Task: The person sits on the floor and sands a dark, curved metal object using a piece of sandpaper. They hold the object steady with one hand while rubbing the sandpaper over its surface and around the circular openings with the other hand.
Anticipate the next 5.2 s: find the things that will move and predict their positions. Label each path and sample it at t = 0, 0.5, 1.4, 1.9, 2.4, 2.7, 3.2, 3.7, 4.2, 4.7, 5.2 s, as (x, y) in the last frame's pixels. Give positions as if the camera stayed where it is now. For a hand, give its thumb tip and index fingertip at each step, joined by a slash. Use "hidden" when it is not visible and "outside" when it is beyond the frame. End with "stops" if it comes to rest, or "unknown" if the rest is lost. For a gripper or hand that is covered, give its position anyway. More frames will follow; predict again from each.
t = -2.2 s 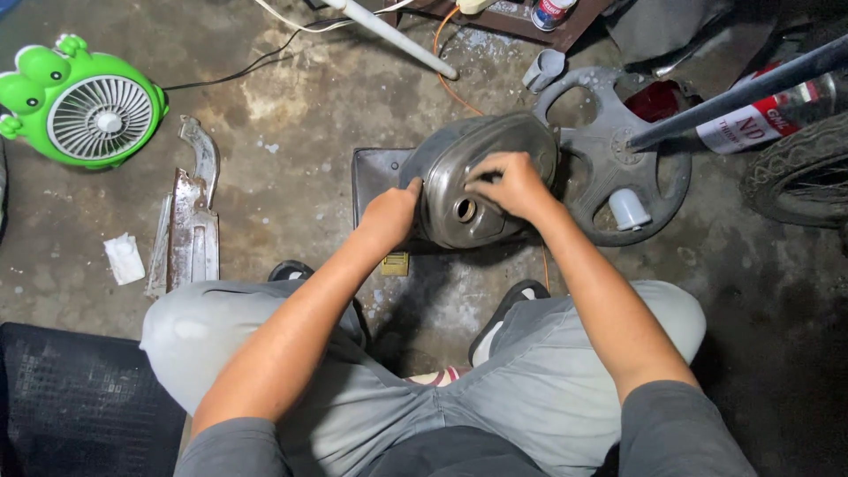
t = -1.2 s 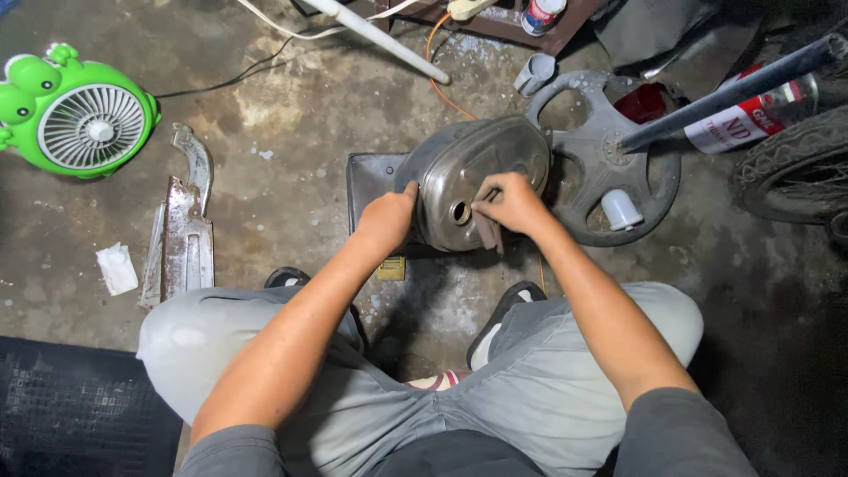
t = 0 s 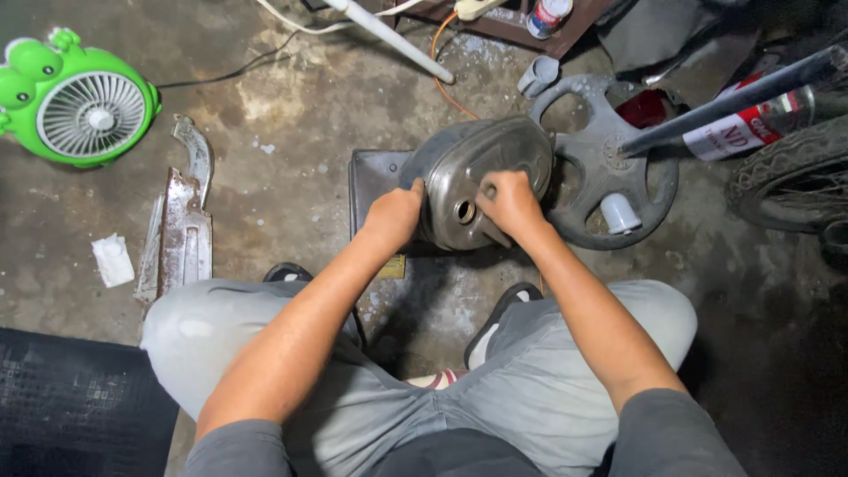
brown sandpaper piece: (490, 216) (484, 215) (487, 201) (498, 227) (471, 196) (487, 226) (471, 249) (474, 246) (523, 183) (484, 238) (474, 245)
right hand: (481, 196)/(482, 195) (477, 192)/(476, 190) (482, 194)/(482, 192) (491, 197)/(491, 200) (469, 186)/(463, 186) (487, 202)/(487, 199) (478, 228)/(479, 225) (483, 223)/(483, 221) (524, 168)/(527, 163) (489, 217)/(488, 212) (477, 221)/(482, 218)

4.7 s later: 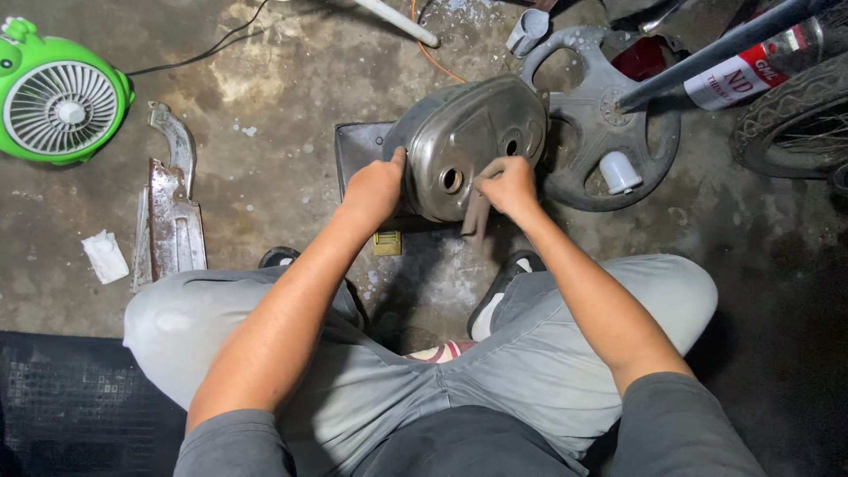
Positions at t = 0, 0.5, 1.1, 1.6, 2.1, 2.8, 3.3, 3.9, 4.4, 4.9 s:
brown sandpaper piece: (478, 208) (468, 217) (462, 219) (464, 217) (500, 151) (493, 137) (501, 139) (485, 136) (488, 132) (511, 125)
left hand: (387, 178)/(398, 150) (390, 180)/(401, 149) (390, 177)/(399, 146) (388, 178)/(398, 146) (388, 162)/(398, 136) (483, 140)/(472, 91) (459, 129)/(487, 79) (445, 126)/(474, 114) (460, 144)/(463, 104) (463, 153)/(470, 98)
right hand: (482, 186)/(481, 181) (469, 191)/(475, 187) (471, 198)/(475, 193) (470, 196)/(472, 192) (521, 119)/(528, 120) (489, 147)/(491, 131) (501, 156)/(507, 112) (506, 157)/(504, 117) (509, 146)/(515, 121) (547, 131)/(567, 79)

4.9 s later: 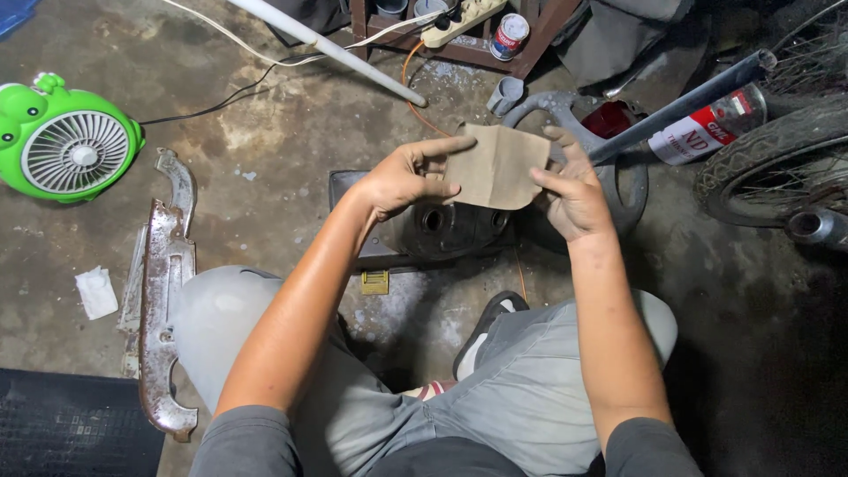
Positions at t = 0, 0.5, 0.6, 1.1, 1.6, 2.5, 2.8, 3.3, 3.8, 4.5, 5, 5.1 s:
brown sandpaper piece: (497, 167) (481, 169) (486, 171) (474, 191) (480, 220) (469, 195) (470, 181) (506, 181) (468, 184) (467, 175) (466, 185) (470, 184)
left hand: (454, 190)/(460, 143) (456, 202)/(454, 142) (457, 203)/(461, 137) (442, 197)/(423, 200) (463, 214)/(451, 217) (459, 175)/(465, 156) (456, 180)/(449, 184) (435, 172)/(411, 152) (426, 195)/(403, 168) (423, 233)/(398, 174) (418, 243)/(391, 185) (415, 256)/(386, 197)
right hand: (529, 173)/(545, 129) (507, 205)/(510, 154) (511, 205)/(516, 150) (507, 211)/(506, 200) (468, 226)/(469, 212) (498, 178)/(491, 183) (542, 163)/(481, 157) (498, 173)/(501, 173) (434, 197)/(455, 161) (436, 182)/(453, 155) (428, 202)/(450, 170) (431, 202)/(453, 168)

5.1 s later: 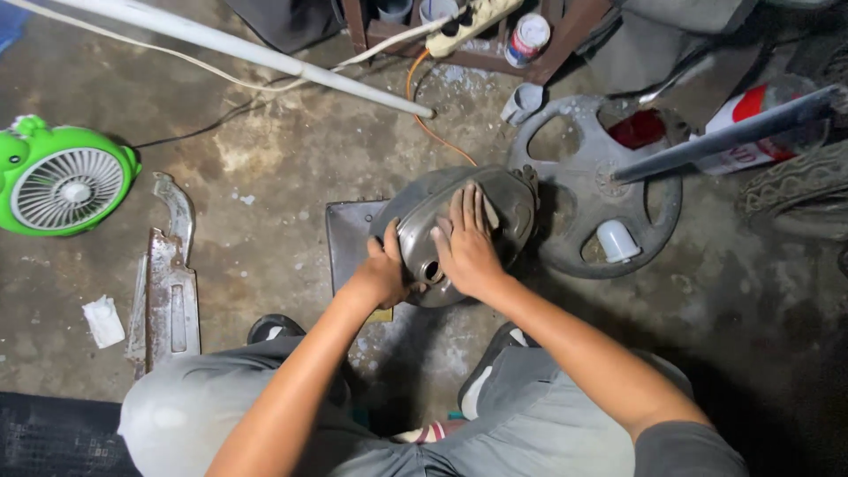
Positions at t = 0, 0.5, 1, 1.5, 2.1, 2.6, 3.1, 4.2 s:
dark metal fuel tank: (454, 233) (458, 234) (463, 238) (474, 239) (467, 244) stops
brown sandpaper piece: (476, 212) (479, 214) (469, 213) (471, 224) (481, 220) (469, 217) (462, 223) (474, 213)
left hand: (418, 287)/(388, 224) (422, 290)/(389, 228) (404, 276)/(397, 234) (397, 272)/(390, 236) (401, 264)/(403, 230) (402, 267)/(403, 222) (397, 264)/(403, 222) (396, 261)/(402, 220)
right hand: (434, 232)/(457, 195) (444, 239)/(460, 202) (445, 228)/(452, 208) (444, 244)/(455, 215) (439, 216)/(455, 217) (435, 230)/(453, 212) (430, 237)/(442, 216) (447, 223)/(450, 206)

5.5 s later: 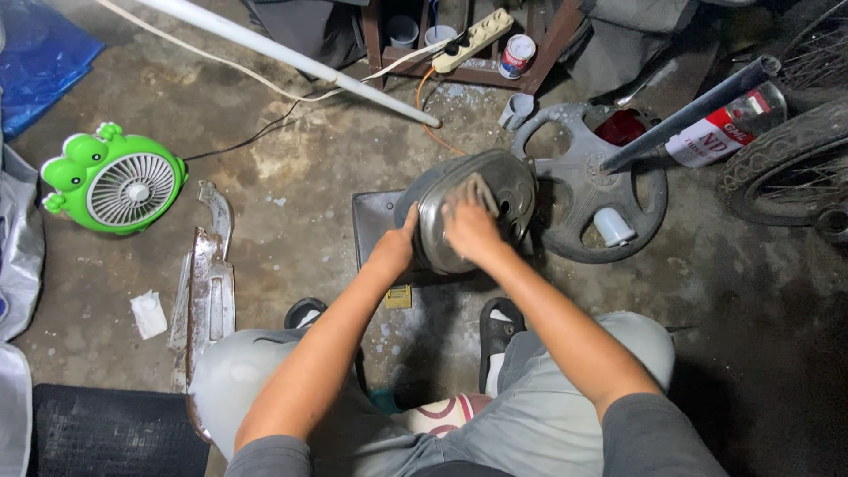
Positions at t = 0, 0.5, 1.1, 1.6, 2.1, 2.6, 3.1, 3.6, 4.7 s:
brown sandpaper piece: (472, 197) (470, 195) (466, 203) (470, 198) (476, 193) (468, 201) (478, 190) (472, 192) (453, 211)
right hand: (442, 210)/(451, 191) (439, 207)/(457, 182) (435, 215)/(452, 189) (433, 207)/(450, 201) (443, 208)/(463, 182) (440, 217)/(456, 193) (452, 205)/(467, 181) (440, 212)/(455, 184) (419, 238)/(437, 199)

